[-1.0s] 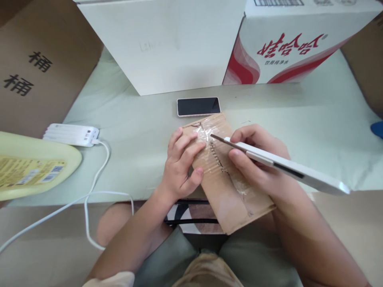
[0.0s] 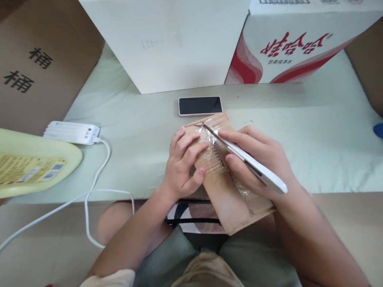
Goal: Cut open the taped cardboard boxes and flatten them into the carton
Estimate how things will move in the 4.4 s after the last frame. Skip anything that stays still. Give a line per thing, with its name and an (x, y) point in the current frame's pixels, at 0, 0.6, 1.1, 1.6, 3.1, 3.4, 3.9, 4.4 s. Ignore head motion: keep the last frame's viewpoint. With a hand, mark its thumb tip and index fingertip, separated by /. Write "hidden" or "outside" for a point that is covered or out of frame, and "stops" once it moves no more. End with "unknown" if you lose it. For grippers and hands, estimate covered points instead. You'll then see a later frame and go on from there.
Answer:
white utility knife: (247, 160) (254, 164) (262, 169) (261, 169) (262, 162) (264, 165) (271, 166) (262, 167)
right hand: (224, 156)/(215, 138) (229, 157)/(219, 146) (234, 160)/(224, 152) (235, 160)/(223, 152) (236, 153)/(222, 147) (239, 154)/(225, 150) (243, 154)/(230, 153) (234, 156)/(220, 155)

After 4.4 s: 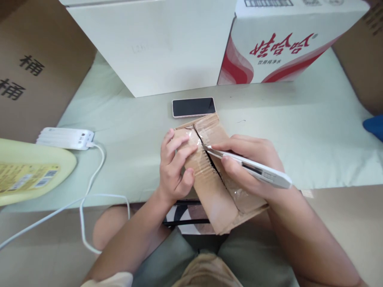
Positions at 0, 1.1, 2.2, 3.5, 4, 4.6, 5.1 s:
white utility knife: (250, 167) (302, 150) hidden hidden hidden hidden hidden
small brown box with clear tape: (220, 175) (220, 174) (197, 146) (206, 137) (195, 155) (188, 146) (164, 125)
left hand: (191, 168)/(197, 148) (184, 172)/(191, 150) (153, 144)/(159, 132) (157, 154)/(159, 166) unknown
right hand: (222, 157)/(210, 156) (274, 132)/(269, 126) (252, 157)/(229, 138) (255, 139)/(242, 138) (258, 149)/(243, 137) (246, 140)/(242, 140) (241, 138)/(242, 132)

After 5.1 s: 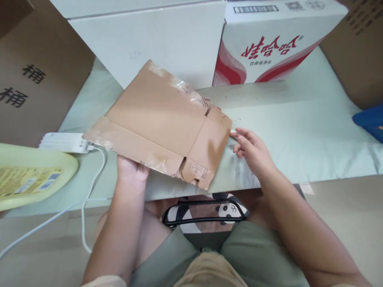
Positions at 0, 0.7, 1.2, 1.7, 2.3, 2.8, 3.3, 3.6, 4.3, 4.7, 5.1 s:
small brown box with clear tape: (163, 126) (187, 108) outside (321, 45) stops
brown box with yellowish tape patches: hidden hidden hidden hidden (76, 20) (76, 20) (76, 20) (73, 29) (82, 121) (171, 146) (195, 145)
left hand: (126, 129)/(137, 126) (144, 134)/(144, 131) (159, 137)/(163, 136) (172, 140)/(169, 139) (143, 143)/(138, 144) (71, 150)/(89, 132) (65, 153)/(80, 156) (69, 146)/(92, 154) (44, 161)/(50, 155) (91, 158)/(109, 139) (141, 142)/(150, 139)
right hand: (236, 135)/(237, 131) (232, 141)/(234, 145) (382, 145)/outside unknown

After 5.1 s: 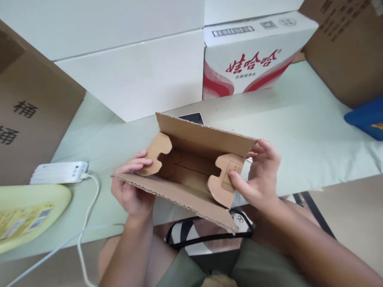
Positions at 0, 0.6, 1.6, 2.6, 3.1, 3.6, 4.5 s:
brown box with yellowish tape patches: (189, 170) (189, 171) (194, 170) (177, 152) (202, 161) (196, 174) (190, 181)
left hand: (130, 177)/(141, 171) (141, 169)/(144, 157) (152, 163)/(157, 154) (122, 158)/(131, 152) (162, 172)/(178, 175) unknown
right hand: (228, 171)/(255, 143) (237, 185)/(226, 167) (225, 176)/(226, 168) (231, 165)/(217, 148) (231, 177)/(213, 159) (227, 178)/(210, 154) (217, 191)/(203, 159)

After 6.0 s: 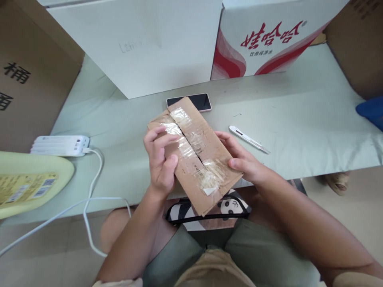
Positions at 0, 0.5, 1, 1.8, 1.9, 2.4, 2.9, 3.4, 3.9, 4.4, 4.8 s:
white utility knife: (248, 139) (248, 139) (248, 139) (238, 131) (239, 129) (258, 127) (244, 167) (250, 153) (305, 153) (280, 156) (280, 157)
brown box with yellowish tape patches: (196, 155) (197, 158) (203, 162) (205, 165) (205, 165) (203, 160) (198, 153) (195, 143) stops
left hand: (175, 157)/(178, 141) (178, 158)/(181, 139) (181, 161)/(181, 138) (176, 157)/(178, 138) (176, 157)/(178, 136) (168, 152)/(173, 132) (170, 148)/(156, 122) (212, 200)/(221, 180) (209, 197)/(220, 178) stops
right hand: (226, 164)/(209, 136) (229, 166)/(211, 148) (247, 153)/(220, 134) (243, 136)/(239, 131) (243, 134)/(239, 129) (257, 135)/(250, 127) (225, 175)/(231, 156) (233, 161)/(237, 148) (369, 140)/(312, 143) (275, 158)/(253, 156) (282, 165)/(257, 154)

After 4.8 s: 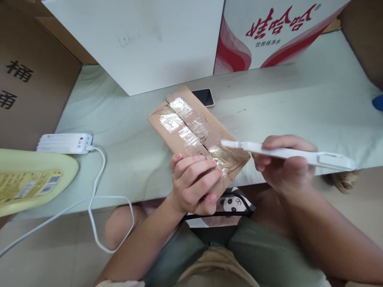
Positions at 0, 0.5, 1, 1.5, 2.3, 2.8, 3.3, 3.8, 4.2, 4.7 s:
white utility knife: (288, 154) (281, 175) (274, 197) (274, 187) (280, 190) (285, 190) (287, 190) (295, 185) (296, 189) (330, 170)
left hand: (212, 196)/(224, 176) (213, 196)/(222, 175) (212, 197)/(221, 175) (212, 196)/(212, 180) (209, 198)/(212, 180) (208, 198)/(211, 180) (211, 197)/(213, 179) (210, 198)/(212, 179) (209, 199)/(210, 180) (216, 195)/(209, 185)

